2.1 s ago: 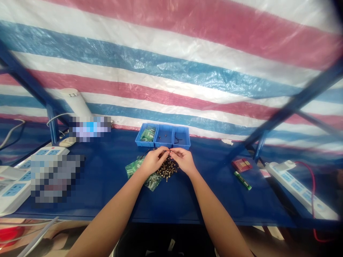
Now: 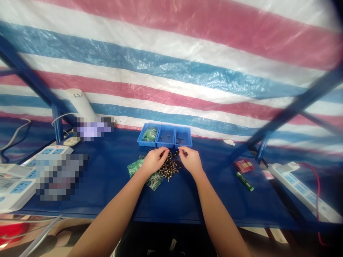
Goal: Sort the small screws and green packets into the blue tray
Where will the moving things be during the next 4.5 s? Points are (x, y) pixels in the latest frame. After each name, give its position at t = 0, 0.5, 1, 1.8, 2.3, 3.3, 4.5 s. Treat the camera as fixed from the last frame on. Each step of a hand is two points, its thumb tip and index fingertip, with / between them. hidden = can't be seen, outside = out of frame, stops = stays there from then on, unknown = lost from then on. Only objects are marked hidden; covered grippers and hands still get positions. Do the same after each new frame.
small black and brass screw: hidden hidden (178, 152) (171, 151) (171, 150) (171, 150) hidden
right hand: (181, 151)/(177, 149) (180, 155)/(177, 154) (180, 153)/(178, 154) (174, 153)/(172, 151) (174, 153)/(172, 150) (174, 153)/(173, 150) (182, 153)/(180, 152)

